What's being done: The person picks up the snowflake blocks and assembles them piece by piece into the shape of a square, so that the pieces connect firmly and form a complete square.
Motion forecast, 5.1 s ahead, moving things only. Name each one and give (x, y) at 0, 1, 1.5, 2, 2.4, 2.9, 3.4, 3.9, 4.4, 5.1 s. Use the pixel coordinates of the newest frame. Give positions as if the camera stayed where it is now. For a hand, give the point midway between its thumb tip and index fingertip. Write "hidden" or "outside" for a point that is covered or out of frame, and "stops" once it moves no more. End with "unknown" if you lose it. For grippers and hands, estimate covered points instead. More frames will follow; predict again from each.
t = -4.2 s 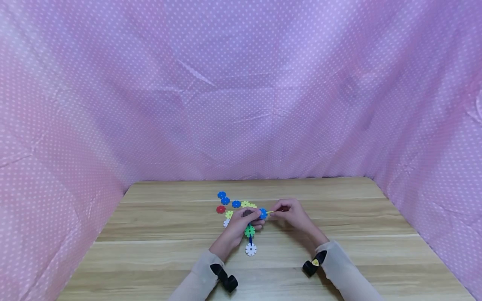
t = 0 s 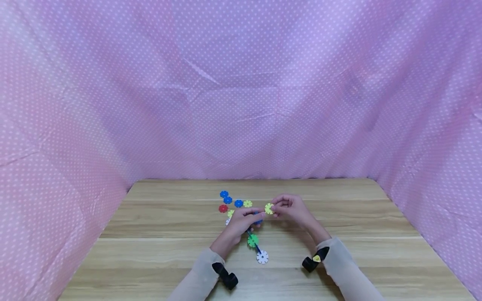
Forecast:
multicolored snowflake block assembly: (254, 237) (255, 237) (243, 232) (233, 228) (234, 228) (251, 234) (258, 232) (265, 231) (268, 235) (260, 234)
yellow snowflake block: hidden hidden (248, 205) (249, 207) (250, 208) (251, 209) (257, 211) (260, 214) (261, 220) (254, 219)
yellow snowflake block: (269, 208) (268, 208) (255, 204) (241, 201) (241, 201) (256, 206) (259, 204) (260, 206) (259, 212) (252, 211)
yellow snowflake block: (248, 203) (248, 203) (248, 204) (248, 205) (250, 208) (266, 206) (267, 204) (268, 205) (266, 209) (258, 208)
left hand: (264, 214) (265, 212) (252, 207) (238, 203) (238, 204) (253, 208) (255, 205) (258, 209) stops
right hand: (271, 209) (269, 209) (261, 212) (246, 208) (249, 211) (267, 210) (269, 209) (268, 209) (265, 213) (256, 212)

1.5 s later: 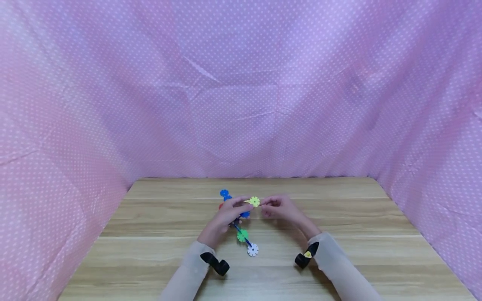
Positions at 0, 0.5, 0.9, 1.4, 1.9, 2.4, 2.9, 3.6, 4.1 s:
multicolored snowflake block assembly: (242, 230) (233, 226) (233, 226) (250, 232) (258, 229) (265, 229) (267, 232) (259, 232) (251, 238)
yellow snowflake block: (248, 203) (249, 205) (249, 206) (250, 207) (256, 208) (260, 212) (260, 217) (253, 217) (244, 223)
yellow snowflake block: (255, 201) (241, 198) (241, 198) (255, 204) (258, 202) (259, 204) (259, 210) (252, 209) (243, 215)
yellow snowflake block: (247, 202) (247, 203) (250, 206) (266, 204) (267, 202) (267, 203) (265, 207) (257, 206) (251, 214)
left hand: (252, 205) (237, 201) (237, 202) (252, 206) (255, 203) (258, 207) (258, 212) (255, 210) (249, 219)
right hand: (260, 210) (246, 206) (248, 209) (267, 208) (268, 207) (268, 207) (265, 211) (256, 210) (249, 205)

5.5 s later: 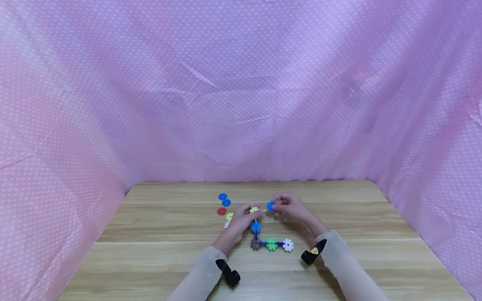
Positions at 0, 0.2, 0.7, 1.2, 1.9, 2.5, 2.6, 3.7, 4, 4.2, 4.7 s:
multicolored snowflake block assembly: (261, 235) (262, 234) (261, 233) (260, 231) (262, 233) (265, 234) (265, 235) (227, 237) (224, 236) (224, 236) (233, 235)
yellow snowflake block: (255, 219) (257, 218) (256, 218) (254, 217) (256, 218) (257, 220) (257, 221) (219, 225) (217, 225) (218, 224) (227, 223)
yellow snowflake block: (255, 210) (255, 209) (254, 208) (252, 207) (254, 208) (254, 210) (253, 211) (217, 219) (215, 219) (216, 218) (226, 217)
yellow snowflake block: (262, 210) (264, 208) (262, 208) (261, 206) (262, 208) (260, 211) (260, 212) hidden hidden hidden (234, 213)
blue snowflake block: (271, 207) (271, 207) (270, 206) (268, 206) (268, 207) (266, 207) (265, 207) (233, 212) (230, 211) (231, 211) (241, 210)
white snowflake block: (227, 224) (227, 224) (227, 224) (227, 224) (227, 224) (227, 224) (227, 224) (227, 224) (232, 228) (239, 227) (252, 227)
left hand: (260, 210) (261, 208) (259, 208) (258, 207) (259, 209) (260, 209) (260, 209) (225, 214) (222, 213) (223, 212) (234, 212)
right hand: (271, 208) (272, 207) (270, 207) (269, 206) (268, 207) (266, 207) (264, 208) (233, 227) (231, 231) (238, 232) (249, 231)

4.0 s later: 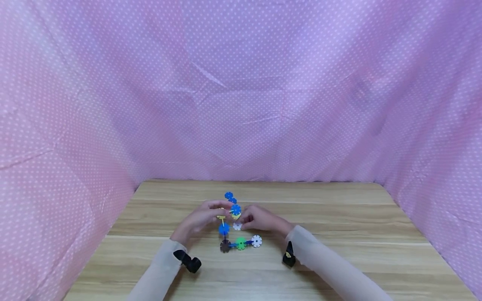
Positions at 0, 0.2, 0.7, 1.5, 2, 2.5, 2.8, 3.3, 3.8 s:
multicolored snowflake block assembly: (230, 234) (230, 234) (239, 233) (255, 228) (259, 227) (255, 228) (255, 230) (254, 229) (249, 227)
yellow snowflake block: (223, 222) (224, 221) (233, 221) (248, 217) (252, 215) hidden hidden hidden hidden
yellow snowflake block: (221, 217) (223, 216) (232, 215) (247, 211) (249, 205) (247, 206) (247, 207) (247, 206) (245, 203)
yellow snowflake block: hidden hidden (239, 211) (254, 206) (257, 204) (254, 206) (254, 207) (253, 206) (251, 204)
blue snowflake block: (236, 209) (237, 209) (246, 209) (260, 204) (263, 204) (260, 204) (260, 205) (259, 204) (257, 201)
white snowflake block: (237, 226) (244, 226) (258, 226) (269, 204) (270, 202) (267, 204) (266, 206) (265, 205) (263, 202)
left hand: (228, 212) (230, 211) (240, 210) (254, 204) (259, 204) stops
right hand: (236, 229) (243, 230) (254, 230) (269, 206) (271, 204) (267, 206) (267, 207) (266, 206) (263, 204)

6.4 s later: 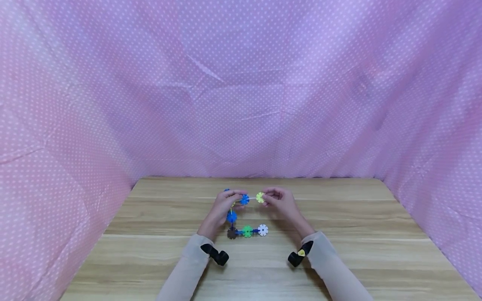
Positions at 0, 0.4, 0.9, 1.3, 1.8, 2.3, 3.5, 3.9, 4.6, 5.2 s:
multicolored snowflake block assembly: (239, 221) (240, 221) (241, 223) (242, 223) (243, 223) (248, 227) (277, 247) stops
yellow snowflake block: (231, 210) (233, 210) hidden hidden hidden (240, 218) (269, 254) stops
yellow snowflake block: hidden hidden (234, 201) (234, 201) (234, 200) hidden (261, 253) stops
blue snowflake block: (245, 199) (246, 199) (247, 199) (247, 200) (247, 199) (254, 207) (260, 237) stops
white snowflake block: (252, 198) (253, 199) (254, 200) (254, 201) (254, 201) (259, 203) (260, 229) stops
yellow snowflake block: (261, 197) (260, 199) (261, 200) (261, 201) (260, 201) (264, 201) (259, 222) stops
blue snowflake block: (231, 199) (231, 199) (231, 199) (231, 199) (231, 199) (231, 199) (231, 199) (231, 199) (240, 204) (269, 214)
left hand: (242, 196) (244, 196) (251, 201) (251, 202) (252, 201) (253, 202) (256, 224) (257, 226) (255, 225) (256, 222)
right hand: (261, 197) (260, 197) (261, 198) (261, 200) (260, 198) (264, 200) (255, 219) (241, 207) (236, 207) (269, 218)

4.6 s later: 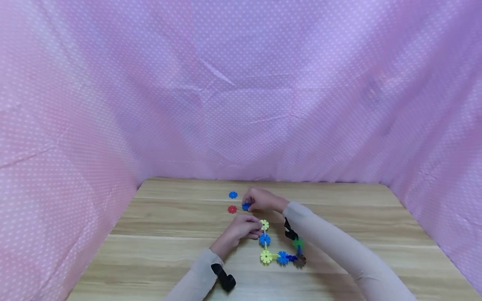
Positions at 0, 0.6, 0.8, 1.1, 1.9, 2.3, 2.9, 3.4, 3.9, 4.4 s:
yellow snowflake block: (274, 257) (275, 254) (275, 255) (275, 255) (278, 258) (278, 257) (282, 265) stops
yellow snowflake block: (266, 257) (266, 253) (266, 254) (266, 255) (270, 257) (269, 258) (273, 267) stops
yellow snowflake block: (266, 248) (266, 245) (266, 246) (266, 246) (269, 249) (268, 248) (270, 257) stops
blue snowflake block: (264, 240) (266, 238) (266, 238) (267, 238) (268, 240) (268, 240) (267, 248) stops
white snowflake block: (265, 232) (266, 230) (266, 230) (267, 231) (269, 232) (268, 232) (265, 240) stops
yellow snowflake block: (264, 225) (266, 222) (266, 222) (267, 223) (268, 225) (267, 224) (264, 232) stops
blue snowflake block: (246, 207) (276, 216) (277, 219) (275, 220) (276, 223) (274, 223) (271, 230) stops
red snowflake block: (232, 209) (232, 209) (232, 209) (232, 209) (232, 209) (232, 209) (232, 209) (233, 212) (242, 211) (248, 210)
left hand: (261, 227) (263, 224) (263, 224) (264, 224) (265, 223) (264, 223) (262, 235) stops
right hand: (243, 209) (276, 221) (277, 224) (275, 225) (275, 228) (274, 228) (263, 212) (234, 215) (241, 214) (246, 213)

